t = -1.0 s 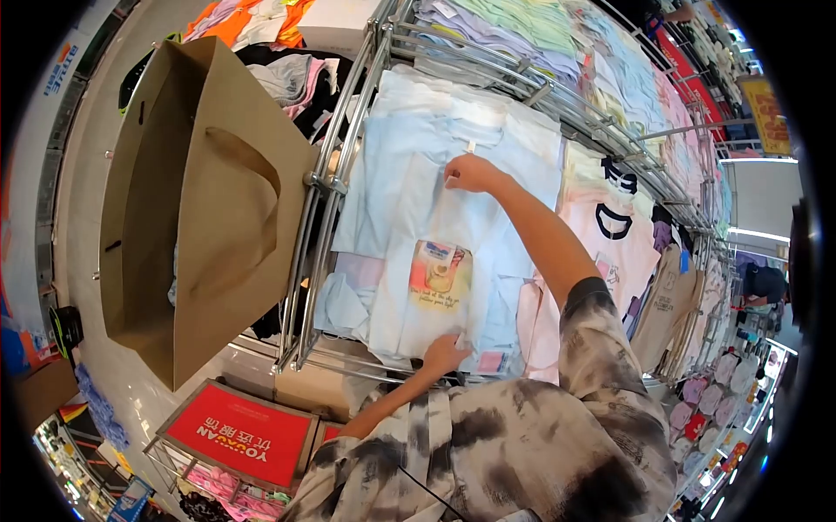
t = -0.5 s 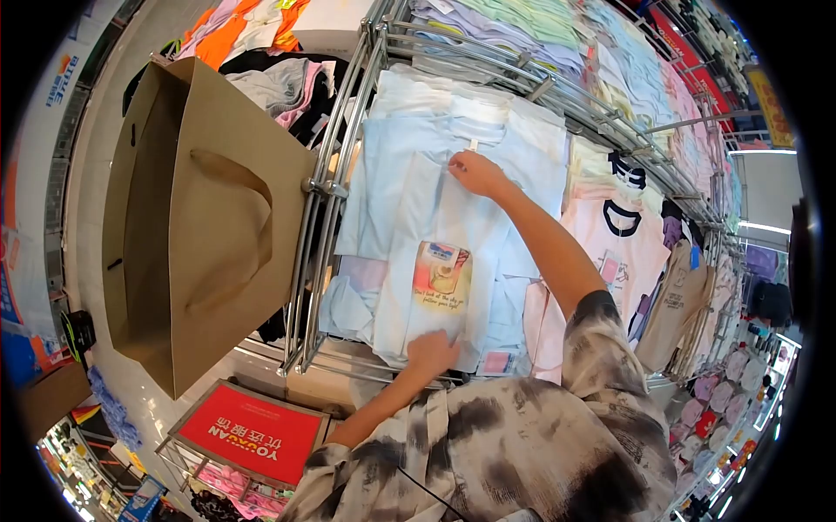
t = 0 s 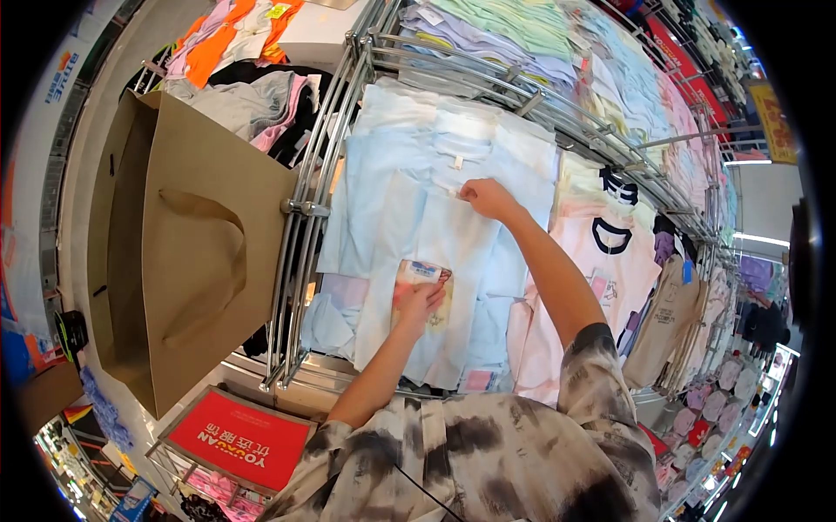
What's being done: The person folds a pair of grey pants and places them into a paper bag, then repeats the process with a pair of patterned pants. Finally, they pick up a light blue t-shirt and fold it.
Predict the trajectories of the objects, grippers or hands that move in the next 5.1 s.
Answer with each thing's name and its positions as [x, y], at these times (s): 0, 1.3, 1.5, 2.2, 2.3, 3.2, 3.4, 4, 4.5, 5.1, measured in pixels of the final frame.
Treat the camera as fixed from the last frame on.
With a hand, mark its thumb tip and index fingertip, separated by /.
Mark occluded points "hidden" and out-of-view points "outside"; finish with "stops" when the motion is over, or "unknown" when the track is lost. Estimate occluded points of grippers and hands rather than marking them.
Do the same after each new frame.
light blue printed t-shirt: [426, 274] [426, 272] [429, 272] [423, 272] [424, 271] [432, 284] [432, 289] [442, 309] [439, 299] [435, 297]
left hand: [430, 282]/[435, 282] [449, 271]/[452, 270] [460, 274]/[462, 274] [454, 263]/[454, 270] [448, 261]/[449, 268] [391, 371]/[386, 355] [382, 364]/[380, 351] [407, 371]/[402, 366] [433, 366]/[423, 359] [373, 354]/[354, 342]
right hand: [472, 196]/[465, 195] [474, 211]/[478, 210] [481, 212]/[486, 211] [452, 195]/[458, 198] [450, 195]/[457, 198] [432, 383]/[442, 377] [435, 379]/[441, 372] [437, 390]/[437, 386] [425, 395]/[424, 388] [447, 366]/[451, 360]

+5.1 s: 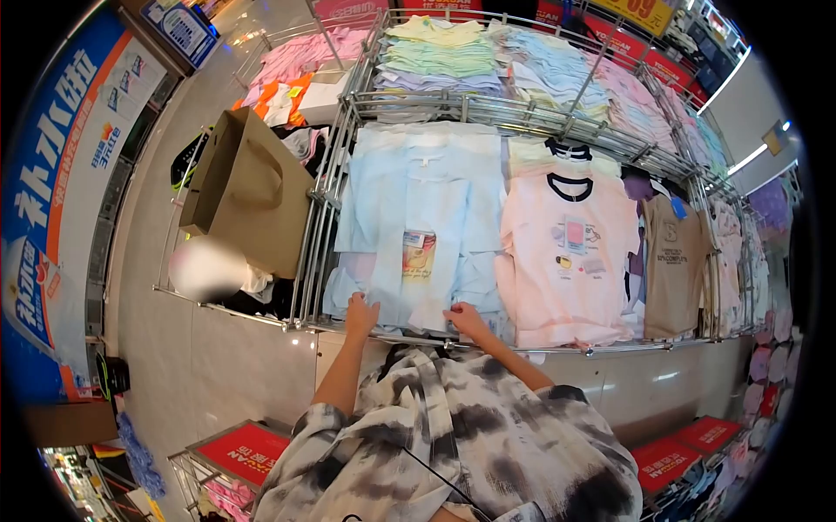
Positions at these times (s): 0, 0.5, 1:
light blue printed t-shirt: [419, 249] [422, 250] [426, 274]
left hand: [377, 303]/[362, 297] [385, 307]/[374, 301] [402, 340]/[403, 335]
right hand: [443, 313]/[450, 314] [446, 315]/[452, 310] [466, 332]/[464, 327]

